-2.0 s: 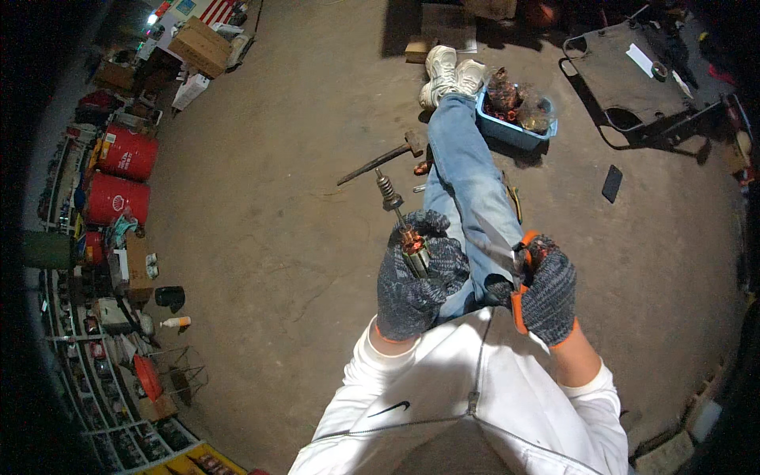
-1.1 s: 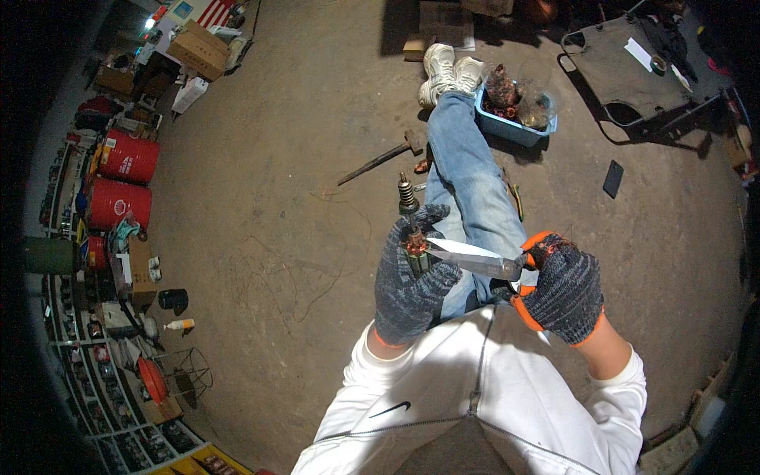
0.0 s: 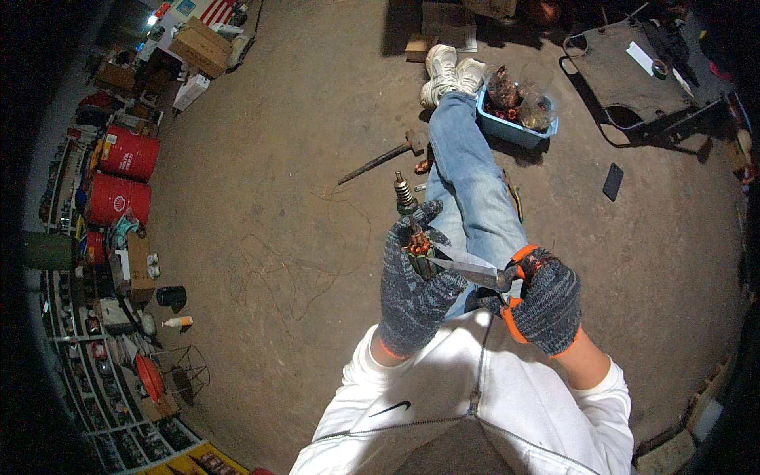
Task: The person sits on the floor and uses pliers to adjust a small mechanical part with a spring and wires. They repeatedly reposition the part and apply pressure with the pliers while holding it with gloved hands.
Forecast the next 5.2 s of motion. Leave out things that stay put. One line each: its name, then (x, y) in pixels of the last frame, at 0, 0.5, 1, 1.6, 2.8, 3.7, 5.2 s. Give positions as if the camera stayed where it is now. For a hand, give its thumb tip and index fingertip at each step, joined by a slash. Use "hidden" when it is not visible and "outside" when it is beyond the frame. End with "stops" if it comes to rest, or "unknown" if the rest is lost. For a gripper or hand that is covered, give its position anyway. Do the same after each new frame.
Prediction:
small motor armature with copper windings and spring: (417, 236) (417, 236) (413, 252) (415, 251) (417, 234) (398, 238) (409, 246)
orange-handled scissors: (496, 279) (498, 275) (504, 284) (504, 286) (486, 278) (485, 264) (492, 282)
left hand: (465, 270)/(421, 210) (455, 266)/(418, 213) (455, 280)/(424, 225) (457, 282)/(428, 227) (440, 252)/(429, 240) (443, 266)/(421, 244) (455, 286)/(417, 228)
right hand: (497, 309)/(516, 271) (501, 303)/(521, 268) (517, 293)/(531, 275) (515, 301)/(528, 279) (490, 302)/(506, 275) (501, 284)/(508, 261) (509, 290)/(512, 272)

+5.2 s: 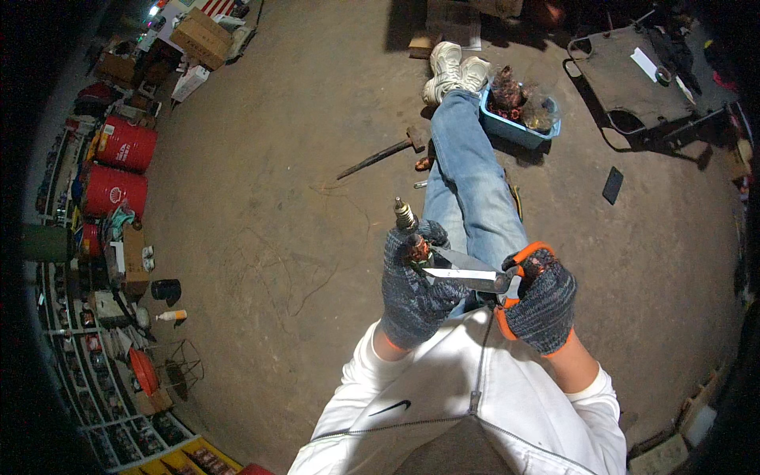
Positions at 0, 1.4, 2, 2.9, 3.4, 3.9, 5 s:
left hand: (461, 285)/(423, 225) (456, 275)/(430, 229) (451, 271)/(423, 229) (462, 268)/(436, 235) (456, 267)/(431, 237) (454, 272)/(430, 234) (458, 269)/(433, 240)

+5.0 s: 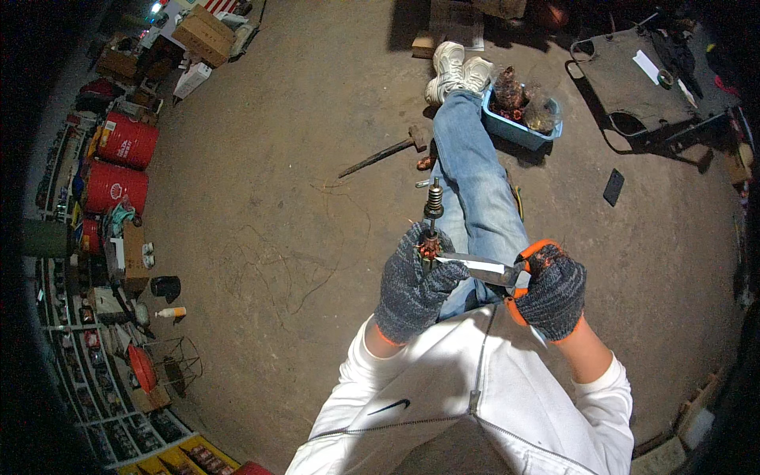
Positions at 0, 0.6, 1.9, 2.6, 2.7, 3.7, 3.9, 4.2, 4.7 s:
small motor armature with copper windings and spring: (431, 239) (430, 242) (428, 229) (420, 215) (420, 216) (437, 200) (419, 195) (410, 213) (422, 210)
orange-handled scissors: (506, 275) (501, 276) (496, 270) (489, 258) (489, 256) (490, 256) (492, 293) (514, 246) (485, 257)
left hand: (461, 266)/(437, 237) (467, 265)/(444, 245) (453, 256)/(436, 232) (445, 239)/(433, 219) (447, 239)/(432, 218) (433, 229)/(436, 210) (424, 217)/(426, 205) (403, 228)/(419, 215) (421, 235)/(424, 216)
right hand: (515, 289)/(526, 271) (512, 288)/(519, 270) (497, 294)/(519, 261) (491, 276)/(512, 250) (491, 274)/(510, 248) (498, 277)/(506, 253) (497, 292)/(501, 263) (506, 268)/(514, 242) (488, 281)/(504, 253)

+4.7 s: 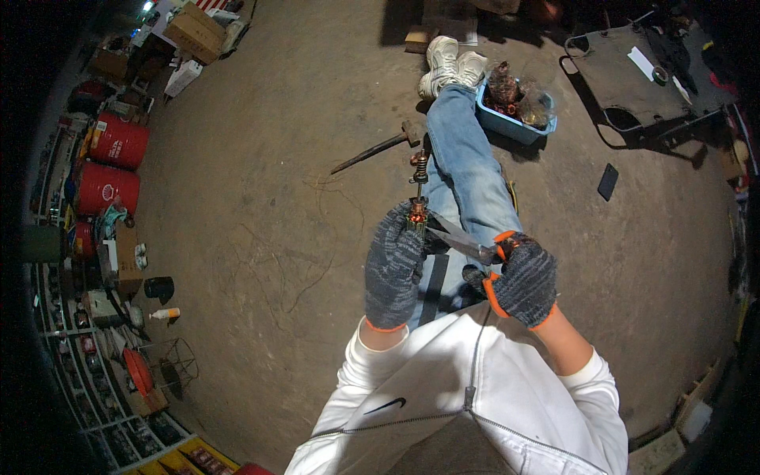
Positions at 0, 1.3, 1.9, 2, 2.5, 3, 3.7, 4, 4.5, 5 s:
small motor armature with copper windings and spring: (418, 207) (395, 191) (428, 201) (434, 206) (436, 217) (364, 194) (429, 221) (413, 216) (423, 219) (412, 219)
orange-handled scissors: (482, 254) (501, 279) (552, 256) (568, 247) stops
left hand: (417, 232)/(420, 213) (405, 206)/(409, 188) (441, 227)/(442, 200) (445, 232)/(447, 203) (443, 233)/(449, 214) (361, 202)/(376, 186) (429, 237)/(425, 214) (422, 232)/(427, 212) (427, 233)/(436, 216) (430, 239)/(429, 211)
right hand: (485, 279)/(501, 250) (492, 280)/(493, 268) (538, 232)/(538, 224) (501, 255)/(488, 242) (457, 293)/(445, 273) (477, 309)/(463, 291) (446, 263)/(442, 252) (443, 273)/(444, 259) (450, 276)/(449, 264) (469, 272)/(458, 262)

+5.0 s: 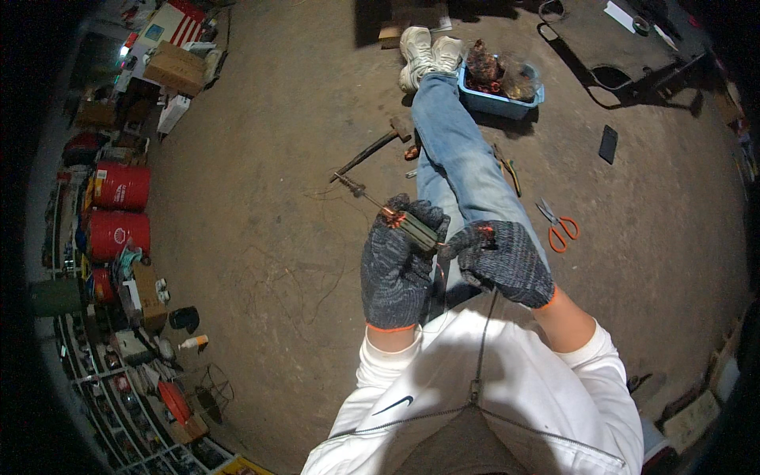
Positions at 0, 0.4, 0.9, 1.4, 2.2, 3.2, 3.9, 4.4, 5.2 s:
small motor armature with copper windings and spring: (394, 218) (412, 226) (408, 218) (386, 212) (386, 218) (390, 211) (393, 209) (403, 209) (410, 211)
left hand: (415, 236)/(411, 207) (422, 248)/(414, 216) (423, 242)/(408, 211) (377, 228)/(392, 199) (413, 237)/(402, 202) (397, 224)/(401, 196) (402, 223)/(407, 200) (412, 224)/(411, 203) (407, 221)/(419, 205)
right hand: (461, 263)/(450, 253) (471, 246)/(469, 223) (445, 259)/(444, 245) (476, 236)/(475, 237) (435, 263)/(436, 253) (438, 264)/(424, 251) (445, 277)/(422, 255) (443, 279)/(416, 257) (443, 273)/(434, 262)

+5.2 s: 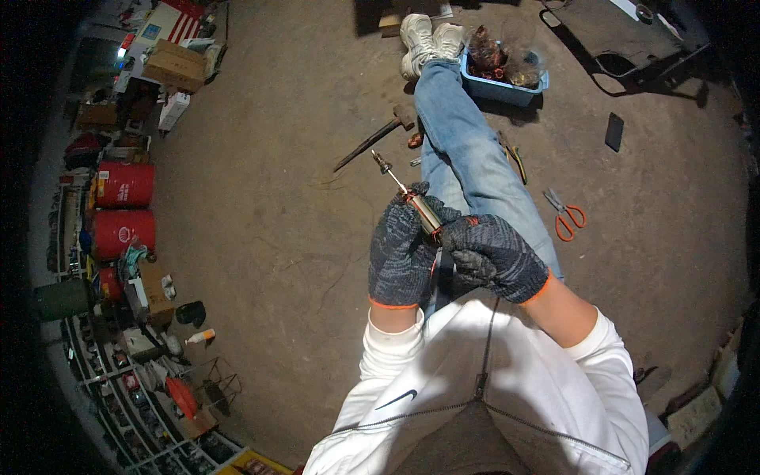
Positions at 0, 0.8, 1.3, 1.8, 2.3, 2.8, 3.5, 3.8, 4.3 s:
small motor armature with copper windings and spring: (413, 199) (384, 209) (391, 208) (396, 212) (410, 219) (404, 217) (415, 215) (431, 216) (424, 219)
left hand: (410, 211)/(423, 194) (389, 211)/(394, 204) (411, 215)/(403, 203) (402, 221)/(405, 201) (409, 231)/(418, 209) (411, 236)/(415, 198) (433, 233)/(425, 189) (458, 237)/(444, 196) (449, 243)/(433, 198)
right hand: (448, 264)/(438, 253) (449, 251)/(444, 236) (449, 245)/(447, 234) (447, 280)/(433, 262) (448, 281)/(440, 270) (460, 283)/(452, 263) (469, 279)/(463, 261) (477, 272)/(469, 256) (501, 219)/(487, 195)

